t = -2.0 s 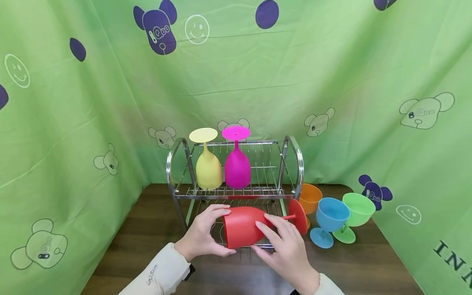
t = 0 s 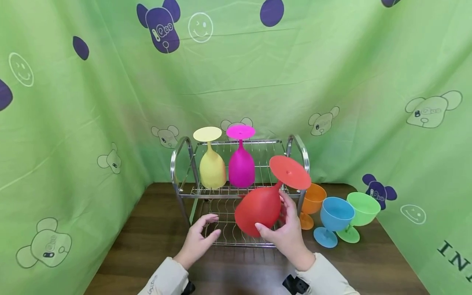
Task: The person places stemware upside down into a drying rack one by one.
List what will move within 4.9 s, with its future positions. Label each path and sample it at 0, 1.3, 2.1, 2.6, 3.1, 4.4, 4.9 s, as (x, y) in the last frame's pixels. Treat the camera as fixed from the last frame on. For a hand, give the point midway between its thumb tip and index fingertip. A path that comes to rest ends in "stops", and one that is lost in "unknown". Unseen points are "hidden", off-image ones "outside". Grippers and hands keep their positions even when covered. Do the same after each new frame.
red plastic goblet: (264, 205) (270, 156) stops
left hand: (232, 224) (196, 202) (196, 205) (197, 205) (196, 205) (207, 217) (230, 231)
right hand: (281, 206) (282, 154) (283, 159) (283, 158) (280, 159) (259, 201) (267, 229)

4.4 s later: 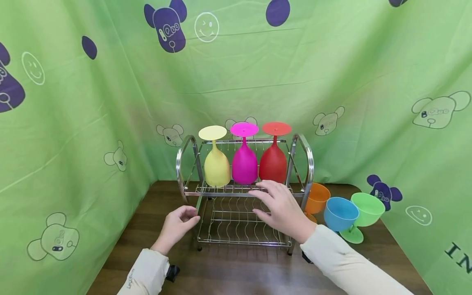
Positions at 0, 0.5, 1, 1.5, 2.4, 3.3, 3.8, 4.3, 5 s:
blue plastic goblet: (340, 216) (340, 216) (340, 216) (340, 216) (339, 214) (325, 218) (319, 227) (304, 234) (268, 234)
left hand: (211, 215) (233, 229) (248, 238) (278, 234) (327, 240) (337, 230) (336, 231) (319, 242) (279, 243)
right hand: (263, 200) (270, 227) (285, 239) (343, 239) (355, 221) (345, 226) (340, 237) (326, 244) (284, 241)

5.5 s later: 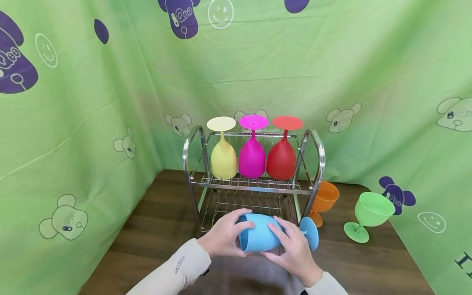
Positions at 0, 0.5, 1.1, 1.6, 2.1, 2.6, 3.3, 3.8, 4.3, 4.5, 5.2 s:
blue plastic goblet: (267, 233) (260, 226) (261, 229) (264, 229) (264, 228) (267, 226) (271, 221) (271, 215) (270, 212) (270, 213) (273, 208)
left hand: (265, 239) (255, 236) (257, 240) (259, 237) (260, 232) (248, 226) (216, 210) (203, 202) (205, 196) stops
right hand: (277, 238) (281, 240) (288, 230) (281, 228) (277, 227) (279, 227) (281, 223) (283, 215) (281, 210) (281, 210) (286, 205)

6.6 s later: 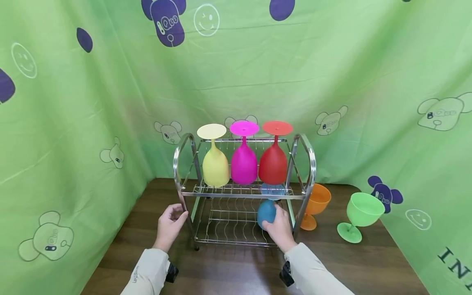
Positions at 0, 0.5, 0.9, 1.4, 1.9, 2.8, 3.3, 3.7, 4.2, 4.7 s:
orange plastic goblet: (316, 203) (316, 203) (316, 203) (316, 203) (316, 203) (316, 202) (318, 206) (318, 221) (319, 239) (298, 246)
left hand: (197, 211) (205, 226) (224, 232) (249, 231) (267, 228) (267, 233) (263, 231) (267, 228) (271, 227) (279, 232)
right hand: (283, 213) (279, 222) (294, 237) (324, 233) (333, 217) (330, 201) (334, 204) (336, 215) (337, 236) (314, 246)

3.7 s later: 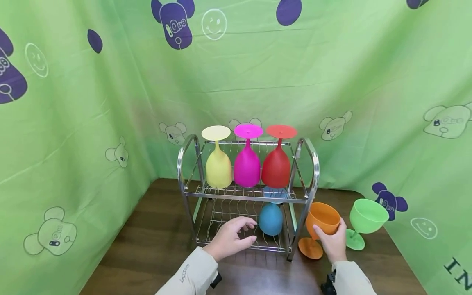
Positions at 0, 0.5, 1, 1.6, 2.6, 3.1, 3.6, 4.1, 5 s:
orange plastic goblet: (320, 225) (321, 244) (300, 250) (278, 242) (259, 238) (261, 236) (263, 242) (261, 237) (260, 233)
left hand: (268, 231) (273, 230) (281, 235) (286, 235) (256, 240) (255, 243) (253, 238) (253, 231) (238, 227)
right hand: (339, 220) (340, 242) (316, 250) (287, 240) (286, 252) (288, 244) (281, 237) (280, 232) (271, 233)

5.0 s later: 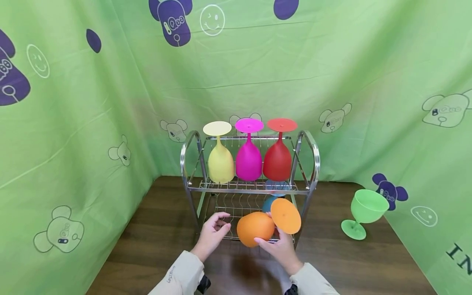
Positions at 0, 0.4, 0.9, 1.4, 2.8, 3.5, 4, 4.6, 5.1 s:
orange plastic goblet: (263, 225) (259, 222) (259, 217) (253, 216) (247, 206) stops
left hand: (242, 221) (213, 210) (203, 198) (204, 198) (205, 200) (205, 202) (209, 215) (257, 220) (286, 223)
right hand: (274, 225) (269, 224) (268, 218) (262, 214) (262, 204) (268, 222) (306, 246) (360, 227) (394, 210)

